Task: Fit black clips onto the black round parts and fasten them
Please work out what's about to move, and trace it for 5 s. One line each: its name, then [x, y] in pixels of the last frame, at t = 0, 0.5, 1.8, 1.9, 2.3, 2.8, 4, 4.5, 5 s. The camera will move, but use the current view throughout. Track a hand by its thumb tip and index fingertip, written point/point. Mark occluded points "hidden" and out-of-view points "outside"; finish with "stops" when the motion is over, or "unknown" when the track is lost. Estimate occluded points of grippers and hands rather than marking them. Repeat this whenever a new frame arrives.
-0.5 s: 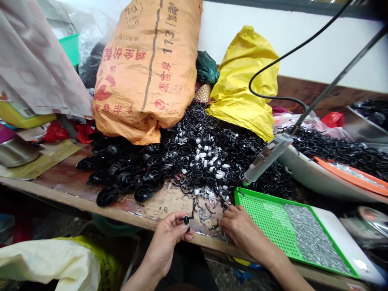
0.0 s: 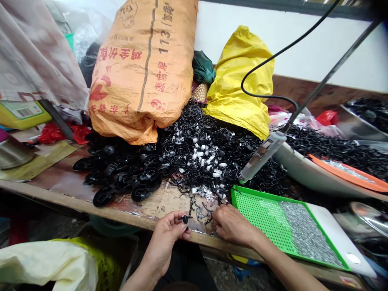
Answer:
right hand: [221, 222]/[220, 229] [221, 221]/[224, 231] [224, 226]/[225, 232] [224, 226]/[224, 229] [224, 225]/[225, 234] [224, 228]/[219, 230] [251, 210]/[247, 207] [226, 226]/[227, 236] [221, 229]/[222, 234]

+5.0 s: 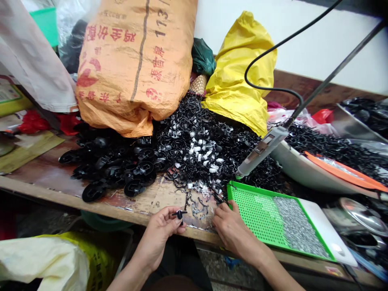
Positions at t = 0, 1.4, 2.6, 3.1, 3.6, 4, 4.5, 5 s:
right hand: [215, 224]/[216, 229] [216, 216]/[219, 223] [211, 223]/[211, 230] [218, 219]/[215, 223] [279, 205]/[278, 203] [215, 225]/[221, 233] [222, 223]/[219, 228] [227, 228]/[224, 234]

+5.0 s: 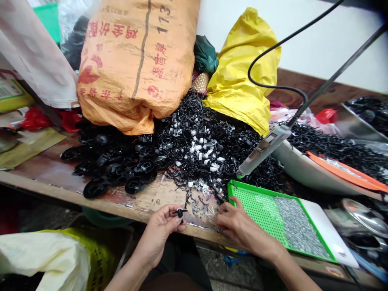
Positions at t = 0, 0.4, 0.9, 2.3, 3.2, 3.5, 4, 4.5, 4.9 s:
small black and white gearbox: [180, 213] [180, 213] [180, 213] [179, 214] [186, 202] [191, 194] [195, 206] [197, 210] [197, 215]
right hand: [227, 227]/[225, 232] [228, 227]/[222, 231] [260, 206]/[256, 203] [216, 207]/[214, 213] [203, 205]/[205, 206] [190, 223]/[188, 234] [206, 212]/[200, 217] [208, 215]/[202, 219] [206, 217]/[202, 225]

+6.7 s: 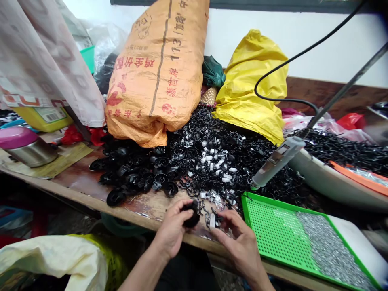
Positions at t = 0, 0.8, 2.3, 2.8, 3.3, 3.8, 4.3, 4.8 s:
small black and white gearbox: [214, 221] [207, 232] [205, 222] [204, 223] [200, 220] [199, 219] [200, 217] [203, 221]
black round plastic base: [190, 215] [208, 240] [206, 232] [206, 233] [202, 230] [200, 227] [203, 230] [206, 234]
black curved clip: hidden hidden hidden hidden hidden [222, 181] [212, 217] [213, 212]
left hand: [193, 211]/[194, 202] [210, 240]/[211, 228] [208, 229]/[210, 216] [211, 232]/[208, 221] [205, 225]/[206, 215] [202, 225]/[207, 214] [203, 224]/[203, 212] [209, 228]/[209, 216]
right hand: [214, 228]/[216, 218] [216, 244]/[211, 233] [209, 229]/[205, 217] [203, 239]/[203, 225] [208, 226]/[200, 220] [224, 185]/[219, 183] [218, 222]/[210, 225] [220, 212]/[223, 216]

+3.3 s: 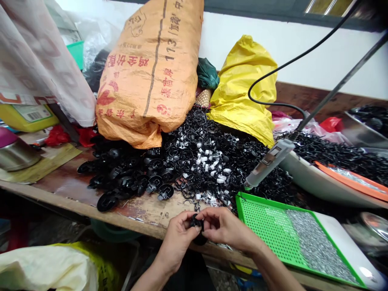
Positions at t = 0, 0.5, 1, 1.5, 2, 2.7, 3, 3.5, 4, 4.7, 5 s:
small black and white gearbox: [196, 222] [195, 221] [197, 219] [200, 223] [203, 227] [208, 240] [210, 233] [201, 227] [203, 229] [198, 220] [198, 217]
black round plastic base: [198, 233] [196, 229] [200, 232] [202, 236] [205, 242] [209, 253] [212, 250] [204, 235] [205, 236] [199, 228] [200, 225]
black curved clip: hidden [218, 182] [208, 219] [210, 214] [207, 222] [212, 238] [201, 224] [198, 215] [198, 220] [186, 212] [186, 210]
black curved clip: hidden hidden hidden hidden hidden hidden hidden [219, 186] [214, 216] [214, 216] [208, 219]
left hand: [201, 227]/[203, 216] [198, 227]/[203, 216] [200, 226]/[200, 214] [206, 230]/[205, 218] [209, 238]/[208, 222] [214, 253]/[215, 243] [215, 243]/[211, 230] [206, 232]/[210, 227] [207, 234]/[209, 226] [199, 221]/[195, 214] [201, 220]/[197, 211]
right hand: [205, 228]/[197, 222] [219, 186]/[215, 184] [214, 223]/[206, 227] [216, 214]/[219, 218] [213, 226]/[210, 224] [215, 239]/[222, 244] [216, 226]/[222, 230] [218, 185]/[220, 188] [209, 219]/[208, 225] [220, 219]/[217, 221] [218, 230]/[206, 226]

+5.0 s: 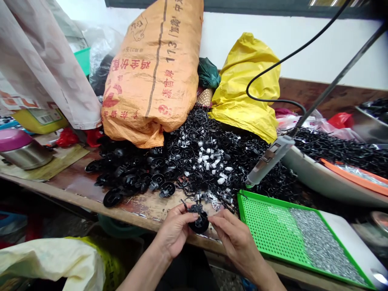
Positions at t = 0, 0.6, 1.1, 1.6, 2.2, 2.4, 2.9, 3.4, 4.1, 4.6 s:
small black and white gearbox: [197, 213] [198, 226] [193, 210] [190, 209] [190, 210] [190, 210] [189, 210] [192, 213] hidden hidden
black round plastic base: [199, 221] [200, 232] [193, 218] [191, 217] [192, 218] [191, 218] [192, 218] [193, 223] [200, 225] [200, 222]
black curved clip: [207, 216] [204, 223] [201, 213] [199, 211] [200, 212] [199, 212] [197, 209] [200, 214] hidden hidden
black plastic cover: hidden hidden hidden hidden hidden hidden [214, 217] [218, 217] [201, 217] [201, 217]
left hand: [200, 217]/[196, 208] [201, 223]/[197, 215] [197, 214]/[199, 204] [193, 213]/[195, 203] [192, 214]/[195, 203] [193, 213]/[194, 201] [193, 211]/[193, 201] [195, 215]/[197, 205] [205, 229]/[208, 209] [206, 226]/[207, 208]
right hand: [217, 226]/[205, 222] [215, 240]/[203, 228] [216, 210]/[204, 210] [220, 161]/[221, 151] [221, 169]/[220, 169] [219, 189]/[219, 190] [219, 222]/[211, 215] [218, 220]/[220, 216] [211, 229]/[206, 219] [211, 227]/[217, 210]

